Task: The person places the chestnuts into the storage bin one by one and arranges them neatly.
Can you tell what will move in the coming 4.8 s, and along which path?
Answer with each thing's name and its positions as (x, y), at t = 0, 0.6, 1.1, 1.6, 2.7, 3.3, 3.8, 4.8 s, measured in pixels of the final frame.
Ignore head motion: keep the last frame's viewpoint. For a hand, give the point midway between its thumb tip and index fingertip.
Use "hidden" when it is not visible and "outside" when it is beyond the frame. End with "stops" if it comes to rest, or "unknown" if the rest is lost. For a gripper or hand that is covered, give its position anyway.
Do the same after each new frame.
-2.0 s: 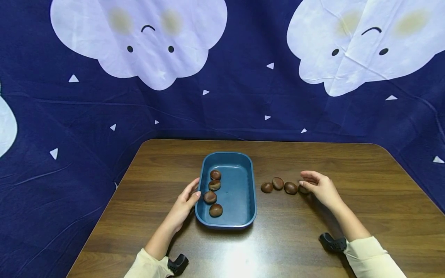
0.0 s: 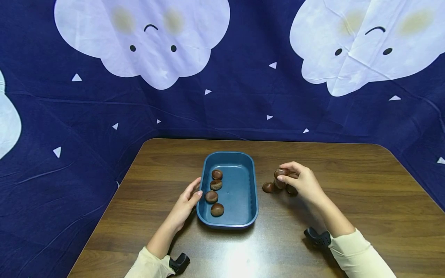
brown chestnut: (281, 174) (253, 181) (236, 188) (231, 197) (233, 203) (233, 207) stops
right hand: (280, 173) (251, 180) (234, 189) (228, 199) (229, 208) (225, 197) (232, 184) (279, 180)

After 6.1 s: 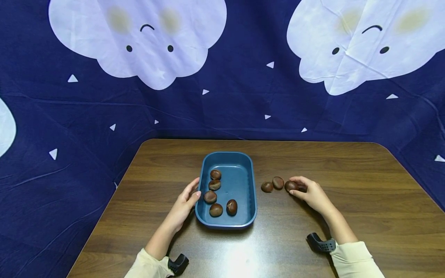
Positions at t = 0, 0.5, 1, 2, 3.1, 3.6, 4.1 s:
brown chestnut: (291, 186) (291, 182) (279, 177) (232, 176) (228, 190) stops
right hand: (291, 186) (291, 182) (279, 177) (231, 177) (227, 192) (226, 192) (223, 183)

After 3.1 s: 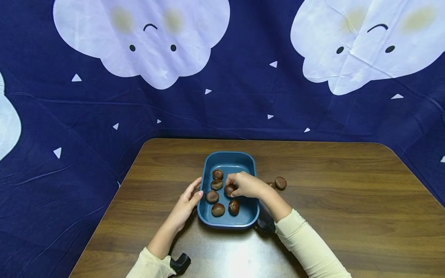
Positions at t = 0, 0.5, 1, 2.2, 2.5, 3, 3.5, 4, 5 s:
brown chestnut: (280, 183) (280, 183) (280, 183) (280, 183) (280, 183) (278, 180) (274, 178) (274, 172) (236, 166)
right hand: (229, 192) (228, 192) (225, 183) (271, 174) (278, 177) (280, 182) (276, 179) (276, 174) (238, 166)

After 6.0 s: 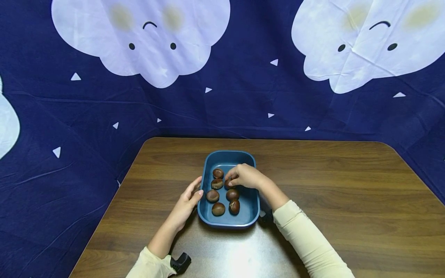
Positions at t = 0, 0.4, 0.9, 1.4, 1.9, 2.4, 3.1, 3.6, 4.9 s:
brown chestnut: (269, 187) (269, 187) (269, 187) (269, 187) (269, 187) (269, 187) (268, 186) (269, 180) (232, 164)
right hand: (227, 182) (228, 181) (227, 175) (237, 169) (258, 172) (265, 183) (266, 187) (267, 180) (229, 165)

